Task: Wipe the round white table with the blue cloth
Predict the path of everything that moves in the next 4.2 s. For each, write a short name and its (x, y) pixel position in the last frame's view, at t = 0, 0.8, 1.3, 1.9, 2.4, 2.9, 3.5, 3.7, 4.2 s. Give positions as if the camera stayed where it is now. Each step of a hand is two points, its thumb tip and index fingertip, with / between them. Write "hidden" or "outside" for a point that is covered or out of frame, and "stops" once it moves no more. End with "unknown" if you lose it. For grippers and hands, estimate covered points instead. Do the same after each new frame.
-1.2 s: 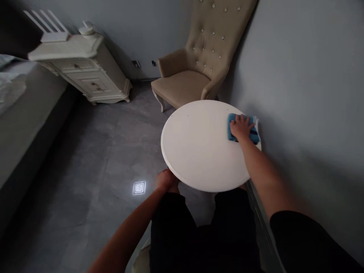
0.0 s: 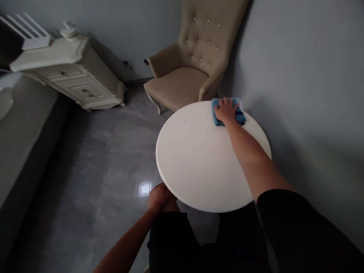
blue cleaning cloth: (228, 111) (197, 109) (172, 163) (269, 168) (227, 120) (192, 170) (246, 200) (262, 185) (254, 133)
right hand: (216, 106)/(219, 100) (184, 106)/(187, 101) (156, 175)/(152, 163) (255, 161)/(258, 150) (214, 112)/(219, 106) (173, 174)/(174, 157) (225, 197)/(225, 179) (243, 179)/(245, 163) (239, 124)/(244, 118)

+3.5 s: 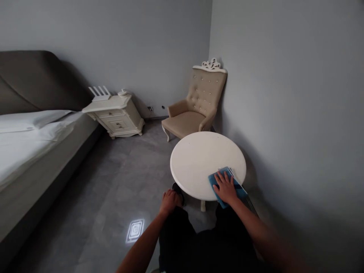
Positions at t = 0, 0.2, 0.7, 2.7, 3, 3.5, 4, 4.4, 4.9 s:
blue cleaning cloth: (227, 187) (237, 178) (233, 149) (223, 141) (194, 139) (176, 170) (178, 152) (204, 134) (239, 152)
left hand: (175, 195)/(177, 194) (176, 197)/(177, 192) (177, 189)/(178, 191) stops
right hand: (215, 185)/(215, 175) (226, 174)/(227, 166) (223, 143)/(227, 140) (214, 136)/(218, 134) (185, 138)/(187, 134) (166, 178)/(167, 176) (169, 153)/(169, 153) (196, 130)/(197, 129) (233, 144)/(238, 143)

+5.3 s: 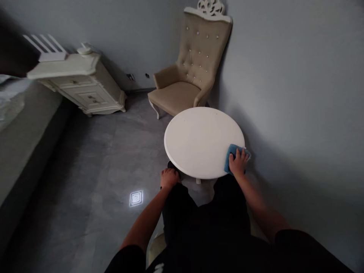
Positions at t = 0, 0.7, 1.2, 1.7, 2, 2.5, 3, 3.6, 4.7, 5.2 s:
blue cleaning cloth: (237, 159) (179, 155) (181, 117) (222, 114) (236, 130) (229, 166) (183, 160) (184, 118) (217, 165) (178, 160)
right hand: (231, 155)/(238, 150) (167, 161)/(164, 153) (171, 117)/(171, 115) (213, 108)/(217, 106) (230, 123)/(234, 120) (221, 166)/(223, 158) (173, 167)/(170, 158) (175, 117)/(175, 113) (207, 164)/(209, 155) (167, 167)/(165, 158)

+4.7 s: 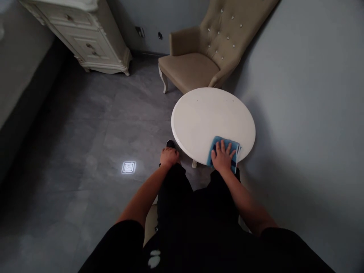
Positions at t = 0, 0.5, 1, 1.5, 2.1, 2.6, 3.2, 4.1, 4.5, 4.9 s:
blue cleaning cloth: (224, 155) (184, 141) (242, 152) (214, 147) (233, 144) (211, 133) (232, 131) (188, 125) (251, 128) (212, 115)
right hand: (213, 151)/(217, 143) (172, 145)/(171, 135) (232, 146)/(237, 140) (202, 145)/(207, 135) (223, 140)/(225, 133) (199, 130)/(204, 122) (223, 127)/(227, 121) (178, 126)/(178, 116) (245, 120)/(250, 118) (203, 110)/(209, 105)

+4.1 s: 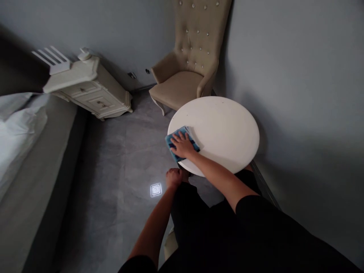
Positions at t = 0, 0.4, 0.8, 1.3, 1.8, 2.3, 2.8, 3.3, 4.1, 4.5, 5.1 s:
blue cleaning cloth: (182, 143) (249, 125) (202, 125) (195, 130) (240, 118) (169, 134) (236, 118) (214, 112) (211, 104) (241, 112) (192, 106)
right hand: (171, 149)/(170, 139) (238, 119)/(245, 114) (192, 124)/(197, 117) (185, 132)/(186, 124) (231, 111)/(240, 108) (157, 139)/(157, 132) (226, 115)/(231, 109) (204, 109)/(210, 104) (201, 102)/(204, 98) (234, 104)/(238, 103) (183, 106)/(186, 101)

